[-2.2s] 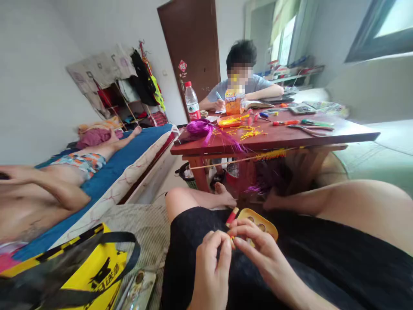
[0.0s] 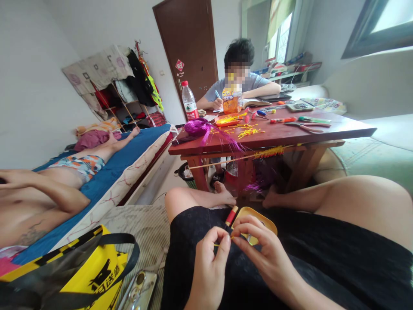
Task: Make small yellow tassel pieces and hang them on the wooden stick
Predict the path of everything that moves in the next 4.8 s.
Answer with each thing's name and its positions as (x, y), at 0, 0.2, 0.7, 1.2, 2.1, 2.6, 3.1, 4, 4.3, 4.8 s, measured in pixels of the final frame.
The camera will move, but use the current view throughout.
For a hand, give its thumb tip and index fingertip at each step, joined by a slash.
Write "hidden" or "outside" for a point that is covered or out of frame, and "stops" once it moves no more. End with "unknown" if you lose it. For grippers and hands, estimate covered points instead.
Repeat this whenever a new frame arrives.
small yellow tassel piece: (225, 240) (230, 240) (233, 241) (233, 242) (233, 240) (234, 239) (234, 240) (234, 238) (230, 235) (232, 239)
right hand: (233, 237)/(234, 242) (234, 237)/(235, 245) (239, 234)/(240, 240) (240, 233)/(240, 244) (235, 234)/(239, 248) (238, 232)/(240, 244) (237, 234)/(240, 249) (237, 237)/(238, 244) stops

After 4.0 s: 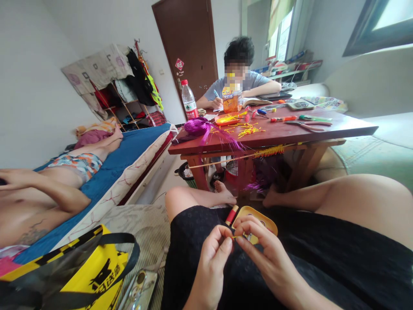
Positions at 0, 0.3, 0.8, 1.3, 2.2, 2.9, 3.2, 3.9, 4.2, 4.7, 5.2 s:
left hand: (231, 236)/(233, 239) (227, 233)/(232, 242) (228, 232)/(228, 251) (228, 229)/(228, 250) (227, 231)/(226, 252) (221, 229)/(222, 249) (223, 229)/(226, 249) (229, 232)/(229, 249) (226, 231)/(227, 248) (227, 231)/(226, 247) (229, 232)/(229, 248)
right hand: (237, 236)/(238, 243) (239, 233)/(240, 244) (238, 230)/(240, 241) (238, 230)/(240, 243) (232, 239)/(232, 244) (235, 238)/(234, 235) (237, 234)/(236, 241) (238, 228)/(238, 240) (239, 231)/(235, 229) (238, 231)/(238, 240) (233, 237)/(236, 243)

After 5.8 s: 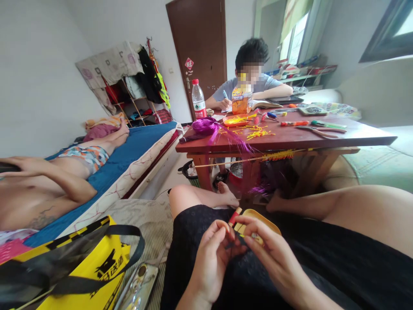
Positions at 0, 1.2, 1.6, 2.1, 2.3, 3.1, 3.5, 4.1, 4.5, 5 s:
small yellow tassel piece: (230, 227) (239, 246) (235, 237) (243, 245) (243, 245) (243, 242) (240, 235) (243, 239) (243, 240) (245, 242)
left hand: (227, 229)/(230, 235) (238, 243)/(234, 251) (238, 236)/(237, 248) (242, 243)/(246, 253) (240, 240)/(242, 244) (247, 243)/(245, 252) (241, 243)/(239, 249) (243, 247)/(242, 253) (242, 246)/(239, 258) (242, 247)/(238, 258)
right hand: (245, 238)/(245, 245) (251, 242)/(242, 244) (251, 235)/(245, 232) (241, 238)/(244, 250) (241, 239)/(243, 247) (244, 238)/(244, 242) (247, 234)/(250, 234) (248, 234)/(245, 234) (248, 237)/(249, 240) (249, 236)/(250, 247)

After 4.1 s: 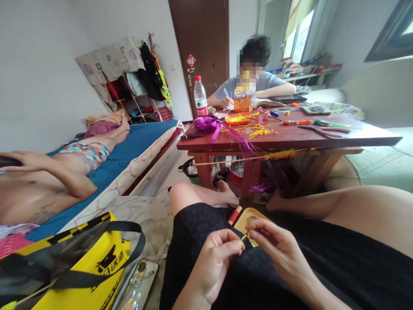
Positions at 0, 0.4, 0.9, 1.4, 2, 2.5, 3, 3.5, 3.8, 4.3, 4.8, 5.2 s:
small yellow tassel piece: (244, 237) (244, 238) (246, 240) (249, 246) (246, 242) (246, 242) (234, 229) (239, 236) (242, 241) (247, 251) (248, 249) (244, 235)
left hand: (244, 245)/(243, 250) (243, 243)/(240, 255) (243, 244)/(239, 255) (247, 250)/(243, 259) (242, 245)/(239, 255) (243, 243)/(239, 254) (234, 235)/(232, 235) (231, 228)/(232, 233) (236, 233)/(239, 234) (243, 250)/(250, 245) (243, 245)/(251, 242) (245, 238)/(246, 235)
right hand: (249, 231)/(246, 231) (249, 234)/(250, 237) (250, 233)/(251, 244) (247, 233)/(248, 243) (249, 231)/(252, 247) (249, 234)/(248, 245) (255, 247)/(244, 232) (242, 263)/(220, 231) (242, 265)/(221, 235) (264, 263)/(251, 257) (265, 262)/(253, 258) (257, 240)/(243, 235)

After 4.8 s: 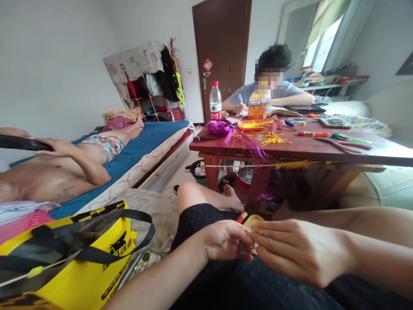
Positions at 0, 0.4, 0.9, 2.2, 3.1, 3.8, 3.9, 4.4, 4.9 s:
small yellow tassel piece: (254, 249) (251, 234) (252, 238) (255, 232) (252, 229) (257, 240) (259, 240) (262, 242) (252, 228)
left hand: (249, 245)/(257, 243) (252, 237)/(252, 235) (256, 238)/(252, 234) (262, 233)/(254, 236) (255, 228)/(251, 229) (255, 242)/(255, 240) (256, 248)/(259, 245) (254, 255)/(259, 253) (252, 232)/(252, 231)
right hand: (271, 261)/(259, 257) (264, 241)/(250, 235) (265, 208)/(256, 212) (253, 225)/(253, 232) (260, 229)/(243, 215) (277, 262)/(262, 259) (281, 273)/(265, 266) (290, 289)/(267, 278) (253, 223)/(250, 230)

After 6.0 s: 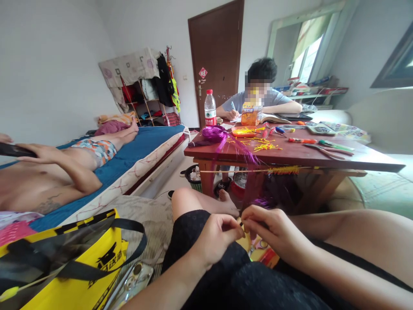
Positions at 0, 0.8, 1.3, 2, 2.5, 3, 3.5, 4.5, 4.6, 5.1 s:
small yellow tassel piece: (243, 227) (241, 217) (241, 220) (246, 222) (249, 223) (251, 223) (252, 224) (249, 229) (250, 226) (250, 224)
left hand: (245, 233)/(244, 238) (244, 225)/(247, 230) (251, 228)/(245, 233) (246, 236)/(252, 235) (252, 226)/(248, 227) (245, 236)/(254, 235) (255, 228)/(249, 231) (258, 233)/(257, 241) (250, 230)/(255, 237) (254, 230)/(250, 233)
right hand: (244, 221)/(244, 228) (245, 217)/(238, 220) (249, 230)/(241, 231) (240, 213)/(245, 221) (262, 241)/(249, 239) (241, 212)/(246, 218) (264, 246)/(252, 242) (257, 229)/(249, 236) (247, 218)/(248, 229) (264, 246)/(249, 245)

